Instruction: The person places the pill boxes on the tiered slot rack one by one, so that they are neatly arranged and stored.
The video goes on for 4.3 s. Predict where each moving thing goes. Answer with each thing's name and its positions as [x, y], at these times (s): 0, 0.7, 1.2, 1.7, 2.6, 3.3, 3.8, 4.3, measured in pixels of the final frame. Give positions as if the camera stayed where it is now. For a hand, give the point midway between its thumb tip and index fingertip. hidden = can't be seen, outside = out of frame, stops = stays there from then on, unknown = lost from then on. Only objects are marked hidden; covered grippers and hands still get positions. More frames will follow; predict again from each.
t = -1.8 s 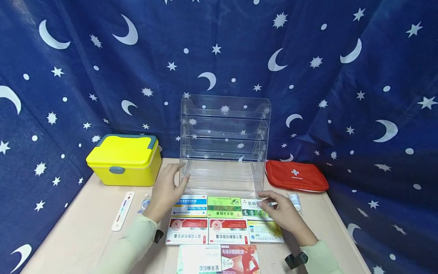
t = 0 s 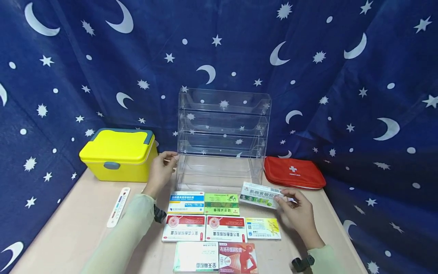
white pill box with green picture strip: [260, 196] [219, 93] [201, 97] stops
right hand: [284, 196] [243, 88] [222, 88] [223, 90] [279, 199] [279, 225] [278, 224] [283, 223]

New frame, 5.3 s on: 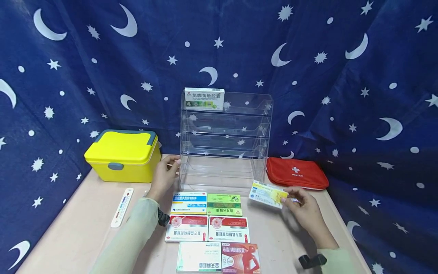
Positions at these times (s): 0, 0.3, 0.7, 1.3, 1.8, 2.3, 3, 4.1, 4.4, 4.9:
yellow and white pill box: [268, 195] [263, 141] [250, 89] [248, 100] stops
red and white pill box: [229, 229] [229, 229] [229, 229] [229, 229] [229, 229] [229, 229] [228, 228] [231, 229] [231, 221] [219, 148]
right hand: [289, 195] [285, 139] [269, 82] [266, 91] [272, 102] [256, 197] [250, 226] [254, 231] [255, 223] [243, 147]

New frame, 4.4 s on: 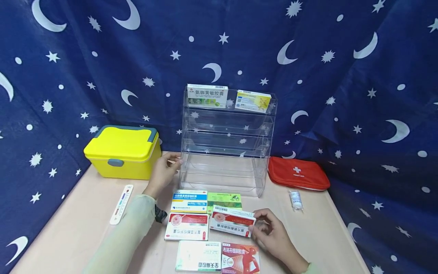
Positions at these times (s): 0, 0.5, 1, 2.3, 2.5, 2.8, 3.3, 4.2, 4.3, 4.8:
red and white pill box: [232, 221] [221, 147] [214, 109] [205, 120] stops
right hand: [256, 224] [246, 147] [236, 105] [229, 115] [233, 126] [245, 169] [253, 229] [256, 253] stops

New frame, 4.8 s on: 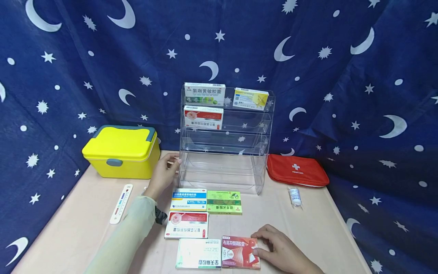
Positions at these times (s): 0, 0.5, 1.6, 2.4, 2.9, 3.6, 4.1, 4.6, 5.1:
red pill box with figure: [240, 252] [240, 242] [248, 168] [245, 117] [247, 118] stops
right hand: [255, 248] [257, 239] [272, 168] [262, 112] [265, 113] [241, 190] [236, 205] [237, 212] [245, 201]

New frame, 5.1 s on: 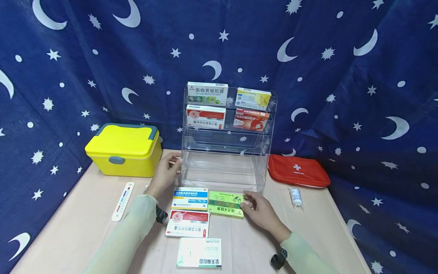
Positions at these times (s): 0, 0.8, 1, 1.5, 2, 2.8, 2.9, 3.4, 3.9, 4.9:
lime green pill box: [226, 205] [228, 203] [228, 204] [226, 193] [212, 130] [204, 138] stops
right hand: [246, 201] [247, 200] [247, 202] [247, 194] [233, 127] [223, 135] [225, 137] [226, 212] [224, 250] [222, 246]

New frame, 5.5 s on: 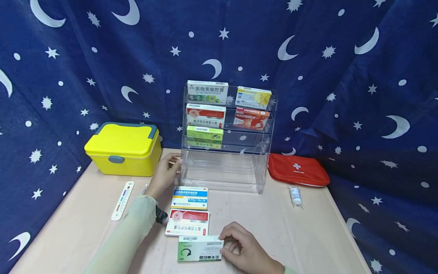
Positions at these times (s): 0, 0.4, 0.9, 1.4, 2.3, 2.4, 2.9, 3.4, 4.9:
white and pale green pill box: [201, 249] [231, 176] [244, 133] [243, 135] [248, 141] stops
right hand: [224, 247] [255, 180] [265, 129] [263, 129] [268, 132] [265, 136] [225, 197] [206, 222] [208, 225]

